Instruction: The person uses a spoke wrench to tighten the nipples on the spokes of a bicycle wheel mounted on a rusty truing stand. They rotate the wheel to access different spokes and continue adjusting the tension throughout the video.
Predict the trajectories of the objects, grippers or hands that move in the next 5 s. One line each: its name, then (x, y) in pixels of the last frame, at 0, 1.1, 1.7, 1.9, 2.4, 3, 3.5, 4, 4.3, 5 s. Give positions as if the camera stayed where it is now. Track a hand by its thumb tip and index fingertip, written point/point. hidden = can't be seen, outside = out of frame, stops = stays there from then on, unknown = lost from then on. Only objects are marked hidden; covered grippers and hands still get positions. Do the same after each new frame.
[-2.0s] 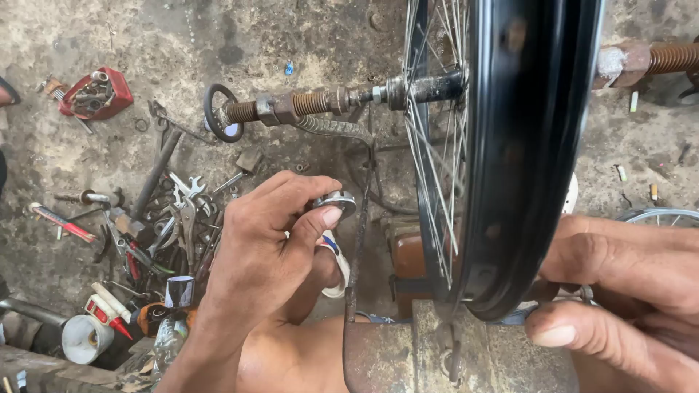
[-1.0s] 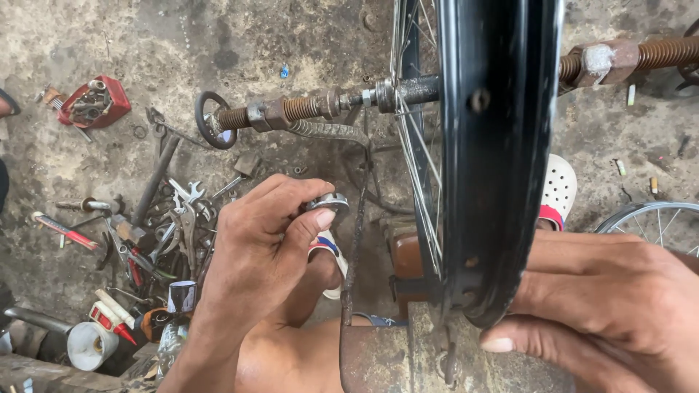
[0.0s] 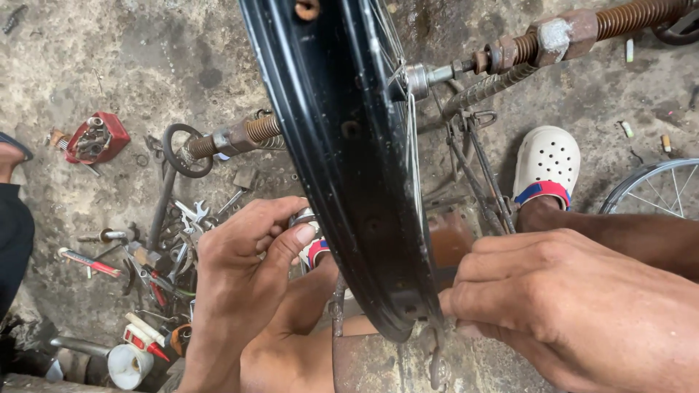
round silver spoke wrench: (305, 219) hidden (354, 275) (362, 280) (371, 289) (353, 284) (363, 285) (373, 285) (385, 290) (399, 285)
black-rimmed spoked bicycle wheel: (355, 131) (345, 140) (345, 139) (352, 138) (357, 128) (349, 137) (328, 146) (336, 138) (343, 138) (345, 136)
left hand: (309, 230)/(304, 202) (356, 281)/(358, 272) (336, 280)/(327, 254) (349, 280)/(345, 261) (360, 293)/(359, 273) (350, 290)/(340, 274) (331, 279)/(332, 264) (340, 296)/(345, 263) (377, 299)/(375, 281) (376, 283)/(379, 269)
right hand: (484, 340)/(468, 326) (405, 266)/(400, 216) (408, 284)/(399, 247) (402, 279)/(402, 263) (420, 258)/(430, 233) (417, 267)/(435, 250) (416, 251)/(415, 244) (429, 253)/(419, 240) (418, 252)/(422, 237) (413, 285)/(411, 267)

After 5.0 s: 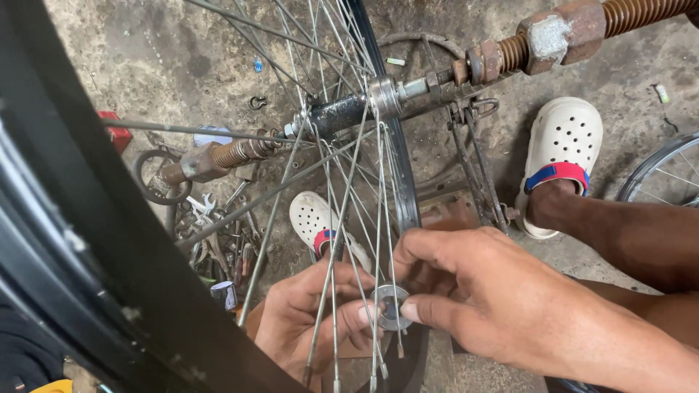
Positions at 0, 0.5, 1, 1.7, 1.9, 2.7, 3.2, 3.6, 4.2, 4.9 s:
round silver spoke wrench: (391, 308) (400, 304) (402, 311) (399, 302) (401, 303) (403, 314) (405, 319) hidden hidden (406, 327)
black-rimmed spoked bicycle wheel: (325, 142) (327, 141) (331, 141) (333, 142) (332, 142) (342, 142) (317, 143) (334, 139) (389, 107) (395, 106)
left hand: (366, 306)/(371, 287) (370, 315)/(376, 277) (375, 320)/(378, 292) (367, 313)/(374, 297) (370, 310)/(374, 287) (375, 319)/(377, 304) (386, 329)/(382, 316) (380, 296)/(389, 275) (389, 313)/(404, 305) (385, 323)/(387, 306)
right hand: (404, 311)/(405, 287) (405, 295)/(393, 279) (405, 301)/(397, 289) (407, 304)/(388, 283) (404, 304)/(385, 285) (409, 315)/(407, 297) (404, 314)/(417, 299) (413, 311)/(411, 304) (419, 308)/(412, 301) (433, 308)/(437, 288)

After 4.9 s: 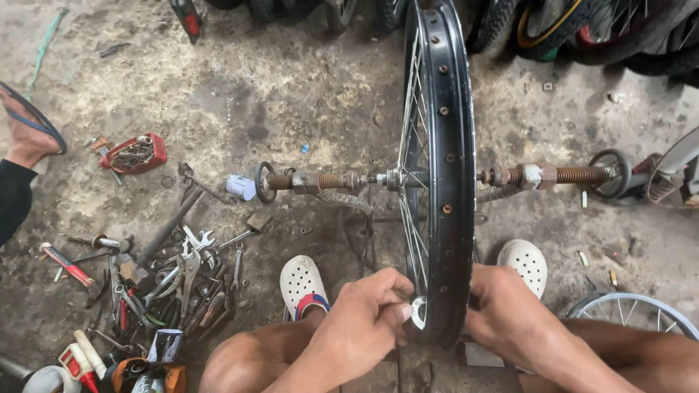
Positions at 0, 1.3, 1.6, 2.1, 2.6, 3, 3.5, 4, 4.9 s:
black-rimmed spoked bicycle wheel: (437, 175) (439, 178) (436, 180) (442, 184) (446, 185) (444, 193) (455, 193) (450, 196) (447, 198)
left hand: (405, 307)/(407, 297) (408, 312)/(395, 300) (411, 309)/(401, 296) (413, 313)/(425, 291) (415, 313)/(435, 299) (414, 324)/(428, 308) (423, 320)/(427, 311) (425, 318)/(415, 311) (412, 311)/(412, 324)
right hand: (434, 310)/(437, 301) (459, 317)/(465, 320) (442, 319)/(470, 328) (455, 338)/(439, 341) (478, 358)/(449, 349) (475, 374)/(438, 345) (468, 312)/(460, 305) (457, 295)/(448, 287) (434, 294)/(430, 270)

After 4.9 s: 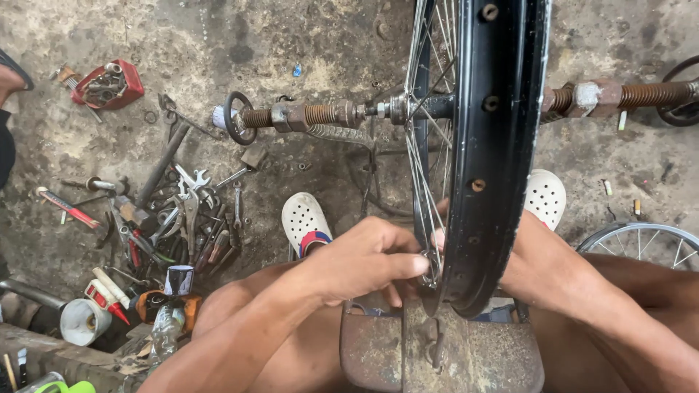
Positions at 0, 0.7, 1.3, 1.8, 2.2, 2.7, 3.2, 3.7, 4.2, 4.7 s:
round silver spoke wrench: (430, 266) (434, 271) (428, 267) (423, 265) (420, 263) (387, 244) (386, 248) (373, 253) (351, 255) (341, 255)
black-rimmed spoked bicycle wheel: (472, 126) (466, 122) (416, 123) (408, 130) (459, 130) (463, 128) (449, 120) (453, 116) (481, 105) (495, 105)
left hand: (426, 262)/(424, 275) (432, 277)/(431, 284) (431, 271)/(439, 259) (453, 251)/(446, 259) (415, 269)/(417, 258) (377, 245)/(380, 235) (377, 252)/(375, 241) (364, 254)/(360, 240) (345, 264)/(344, 246) (333, 270)/(345, 248)
right hand: (450, 241)/(444, 213) (442, 268)/(448, 257) (471, 211)/(468, 209) (447, 243)/(438, 262) (454, 261)/(435, 258) (446, 254)/(450, 262) (456, 248)/(460, 244) (474, 267)/(467, 255) (524, 268)/(525, 260) (551, 269)/(550, 241)

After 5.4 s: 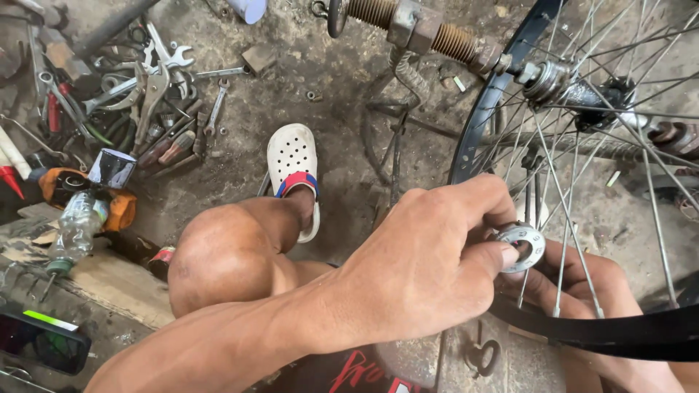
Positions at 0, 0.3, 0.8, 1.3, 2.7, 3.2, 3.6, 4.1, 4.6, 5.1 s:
round silver spoke wrench: (519, 248) (527, 243) (514, 257) (506, 274) (515, 266) (517, 266) (520, 265) (526, 264) (531, 262) (519, 261)
black-rimmed spoked bicycle wheel: (595, 120) (595, 113) (602, 109) (592, 104) (599, 107) (629, 118) (633, 128) (600, 121) (621, 121) (615, 110)
left hand: (506, 251)/(500, 233) (517, 245)/(510, 230) (507, 253)/(498, 238) (483, 268)/(485, 262) (527, 254)/(502, 249) (527, 267)/(469, 270) (538, 264)/(477, 261) (519, 262)/(490, 268) (525, 277)/(537, 274) (529, 240)/(506, 239)
right hand: (522, 276)/(508, 252) (512, 259)/(508, 254) (512, 258)/(508, 254) (547, 274)/(545, 252) (520, 271)/(526, 263) (538, 272)/(529, 255) (603, 224)/(586, 188) (536, 282)/(519, 276) (524, 280)/(513, 266) (515, 284)/(500, 244)

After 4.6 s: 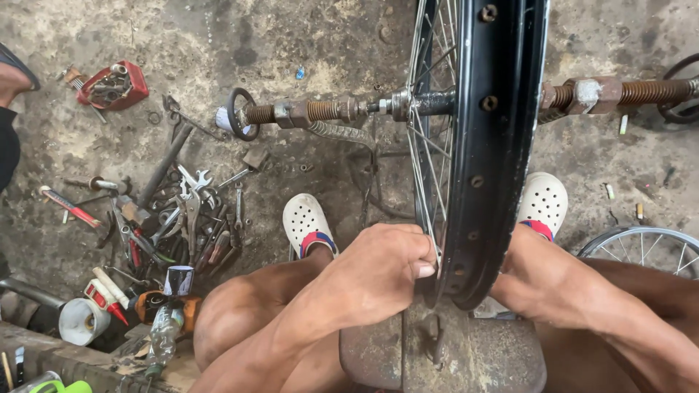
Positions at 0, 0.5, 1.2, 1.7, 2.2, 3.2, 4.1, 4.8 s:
left hand: (431, 273)/(441, 268) (424, 243)/(415, 247) (428, 272)/(420, 272) (429, 273)/(438, 251) (431, 268)/(420, 262) (426, 264)/(424, 245) (427, 259)/(427, 256) (437, 252)/(424, 258)
right hand: (457, 274)/(446, 264) (448, 280)/(430, 250) (462, 251)/(464, 243) (453, 262)/(461, 247) (454, 263)/(454, 254) (451, 258)/(462, 254) (441, 268)/(436, 266) (450, 263)/(452, 262)

